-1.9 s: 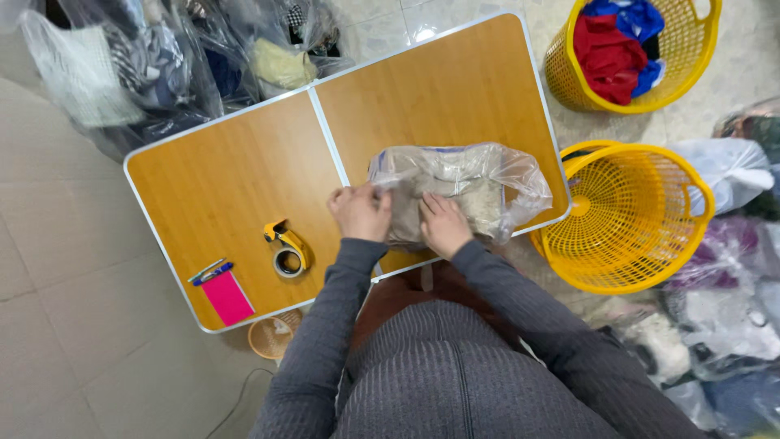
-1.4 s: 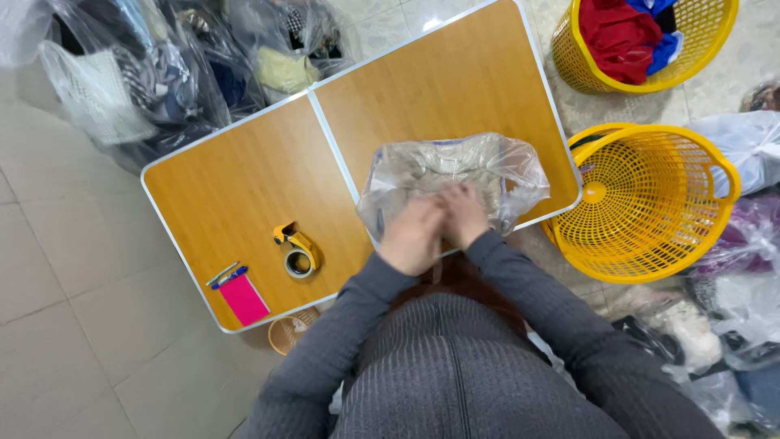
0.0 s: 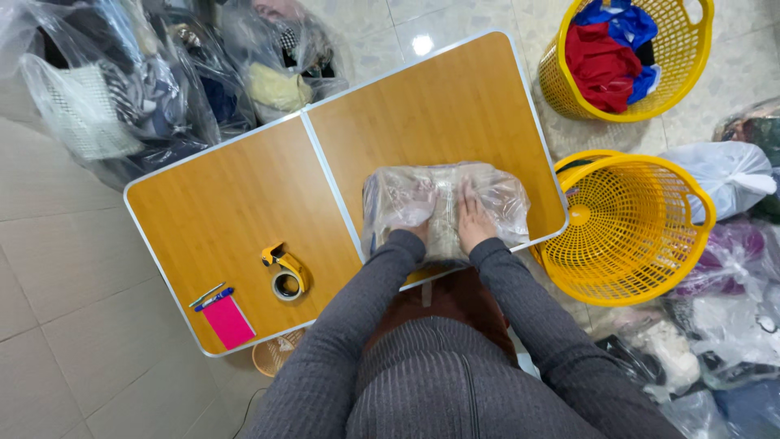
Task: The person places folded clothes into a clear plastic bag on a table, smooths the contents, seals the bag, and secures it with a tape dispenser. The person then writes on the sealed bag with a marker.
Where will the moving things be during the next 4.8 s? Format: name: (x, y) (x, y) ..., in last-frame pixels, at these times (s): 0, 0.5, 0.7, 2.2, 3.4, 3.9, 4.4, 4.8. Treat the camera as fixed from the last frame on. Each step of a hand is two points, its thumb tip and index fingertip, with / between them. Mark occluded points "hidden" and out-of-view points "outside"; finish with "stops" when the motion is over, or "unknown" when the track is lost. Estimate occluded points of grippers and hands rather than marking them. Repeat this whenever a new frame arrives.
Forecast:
clear plastic bag of folded clothes: (444, 210) (442, 205) (441, 207) (442, 212) (446, 241) (437, 231) (435, 223) (424, 211)
left hand: (424, 224)/(426, 212) (425, 220)/(425, 202) (414, 224)/(414, 203) (427, 258)/(423, 259) (381, 238)/(382, 236) (395, 238)/(392, 229) (431, 264)/(425, 258) (471, 228)/(481, 215)
right hand: (465, 219)/(459, 183) (466, 201)/(457, 164) (466, 217)/(456, 169) (472, 219)/(465, 187) (517, 217)/(516, 223) (491, 213)/(498, 213) (497, 251)/(504, 235) (478, 265)/(492, 247)

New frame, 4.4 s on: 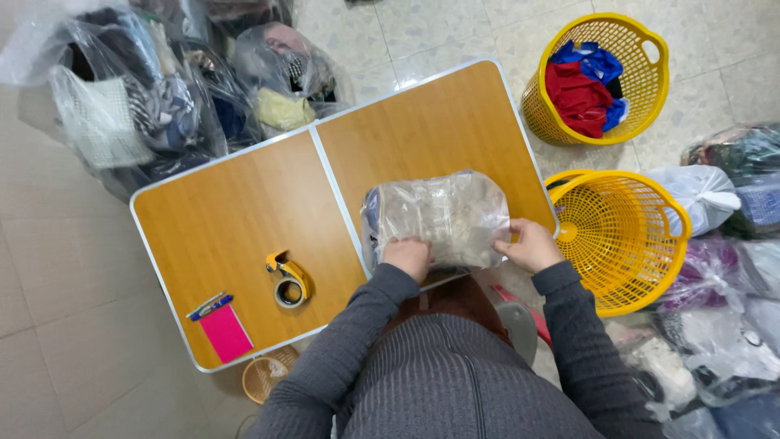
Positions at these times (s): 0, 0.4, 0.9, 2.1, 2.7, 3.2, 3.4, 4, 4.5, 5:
clear plastic bag of folded clothes: (435, 221) (424, 211) (421, 201) (411, 229) (411, 238) (406, 230) (411, 227) (412, 237) (425, 225) (425, 218)
left hand: (431, 260)/(425, 255) (468, 232)/(477, 220) (462, 227)/(475, 204) (385, 262)/(385, 256) (372, 257)/(374, 258) (395, 273)/(382, 258) (387, 283)/(380, 274) (394, 281)/(383, 275) (355, 212)/(341, 197) (350, 184)/(353, 187)
right hand: (493, 245)/(499, 232) (475, 254)/(488, 238) (456, 248)/(467, 237) (462, 238)/(455, 236) (481, 244)/(470, 247) (392, 261)/(381, 241) (385, 267)/(372, 248) (375, 268)/(365, 246) (379, 229)/(373, 224) (381, 207)/(357, 221)

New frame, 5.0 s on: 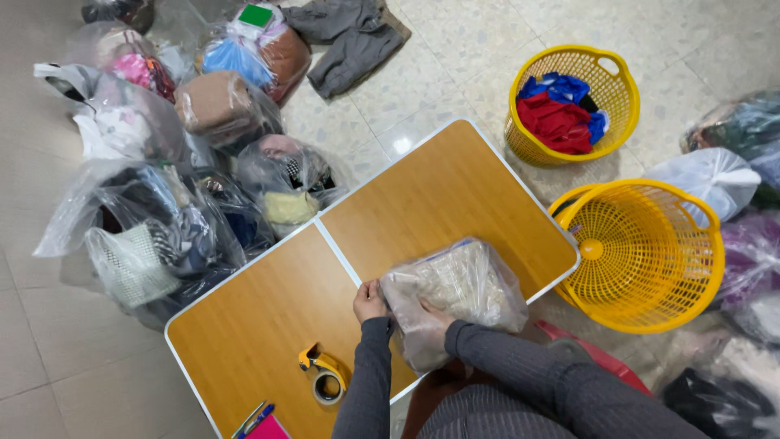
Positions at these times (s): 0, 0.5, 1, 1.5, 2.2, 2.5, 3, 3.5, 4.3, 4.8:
left hand: (374, 277)/(377, 279) (385, 269)/(388, 274) (381, 269)/(385, 277) (392, 266)/(393, 267) (384, 270)/(389, 272) (390, 280)/(392, 277) (498, 326)/(506, 311) (504, 315)/(496, 314) (511, 317)/(505, 306) (481, 325)/(480, 317)
right hand: (408, 296)/(387, 314) (407, 290)/(394, 303) (413, 289)/(401, 307) (396, 291)/(388, 311) (403, 351)/(408, 327) (491, 367)/(513, 348) (531, 312)/(537, 283) (502, 329)/(500, 314) (513, 328)/(510, 308) (502, 333)/(519, 286)

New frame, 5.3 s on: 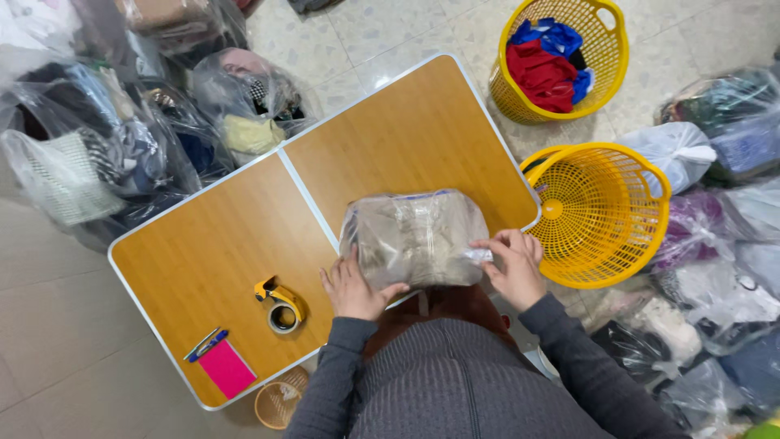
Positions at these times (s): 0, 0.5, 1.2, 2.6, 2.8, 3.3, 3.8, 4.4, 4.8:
clear plastic bag of folded clothes: (414, 239) (411, 239) (408, 230) (389, 258) (389, 267) (371, 236) stops
blue marker: (208, 346) (208, 346) (208, 346) (208, 346) (208, 346) (208, 346) (208, 346) (209, 329) (215, 333)
left hand: (405, 285)/(357, 246) (384, 277)/(377, 268) (411, 293)/(394, 271) (350, 344)/(319, 324) (328, 350)/(303, 338) (215, 363)/(215, 360) (184, 364)/(183, 358) (197, 346)/(181, 338) (195, 339)/(187, 330)
right hand: (479, 266)/(477, 246) (478, 229)/(469, 233) (421, 252)/(426, 231) (332, 315)/(318, 282) (309, 337)/(293, 327) (275, 369)/(270, 361) (261, 356)/(256, 349) (288, 341)/(286, 326) (302, 343)/(302, 328)

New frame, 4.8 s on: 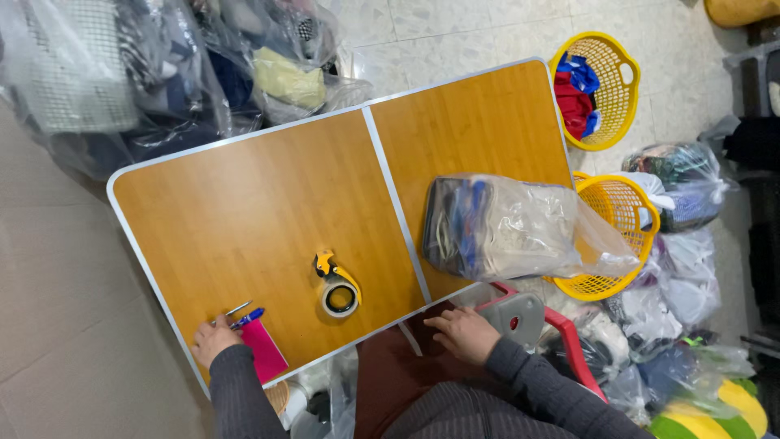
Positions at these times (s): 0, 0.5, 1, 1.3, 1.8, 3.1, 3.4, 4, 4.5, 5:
clear plastic bag of folded clothes: (512, 228) (512, 228) (512, 228) (512, 228) (512, 228) (512, 228) (512, 228) (510, 226) (472, 223) (455, 219)
blue marker: (245, 320) (247, 313) (319, 268) (474, 271) (524, 265) (670, 176) (673, 183) (710, 157) (577, 204) (595, 200)
blue marker cap: hidden hidden hidden hidden hidden hidden hidden (555, 220) (505, 260) (496, 207)
left hand: (236, 328)/(223, 316) (239, 321)/(229, 314) (329, 279)/(319, 268) (468, 287)/(461, 273) (509, 307)/(507, 276) (680, 208)/(649, 220) (687, 211)/(655, 221) (576, 221)/(551, 225) (524, 256)/(510, 259) (509, 204)/(505, 209)
right hand: (438, 337)/(430, 320) (444, 335)/(436, 318) (431, 325)/(427, 295) (482, 276)/(464, 262) (539, 266)/(515, 262) (686, 158)/(661, 170) (690, 162)/(663, 174) (731, 145)/(714, 148) (571, 229)/(581, 221) (589, 213)/(601, 213)

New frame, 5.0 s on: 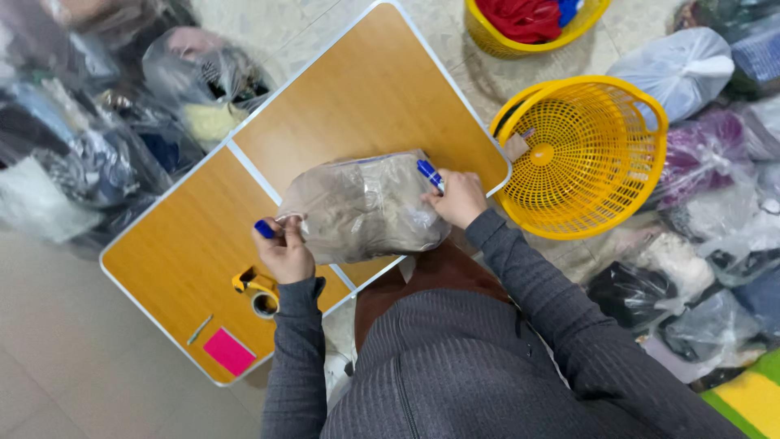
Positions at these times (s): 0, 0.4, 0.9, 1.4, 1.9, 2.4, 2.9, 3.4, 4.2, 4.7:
clear plastic bag of folded clothes: (366, 207) (370, 180) (364, 176) (351, 178) (306, 194) stops
blue marker: (433, 178) (424, 202) (424, 205) (395, 216) (422, 228) (522, 210) (535, 157) (527, 110) (542, 95) (534, 122)
blue marker cap: (264, 229) (299, 178) (333, 240) hidden hidden hidden hidden hidden hidden hidden
small white paper tag: (516, 148) (516, 148) (516, 148) (516, 148) (516, 148) (516, 148) (516, 148) (516, 148) (567, 152) (594, 103)
empty yellow laundry basket: (581, 156) (581, 156) (581, 156) (581, 156) (581, 156) (581, 156) (581, 156) (605, 184) (622, 171) (639, 135)
left hand: (292, 219)/(280, 227) (323, 184)/(308, 182) (343, 250)/(324, 221) (288, 230)/(307, 235) (400, 225)/(407, 236) (519, 222)/(501, 228) (528, 175)/(515, 176) (522, 121)/(517, 115) (537, 104)/(530, 101) (528, 145)/(518, 149)
right hand: (423, 197)/(439, 193) (408, 215)/(429, 217) (408, 222)/(432, 214) (389, 225)/(398, 202) (427, 238)/(422, 219) (528, 225)/(530, 194) (547, 204)/(567, 181) (525, 186)/(530, 178) (551, 167)/(563, 166) (549, 163)/(570, 149)

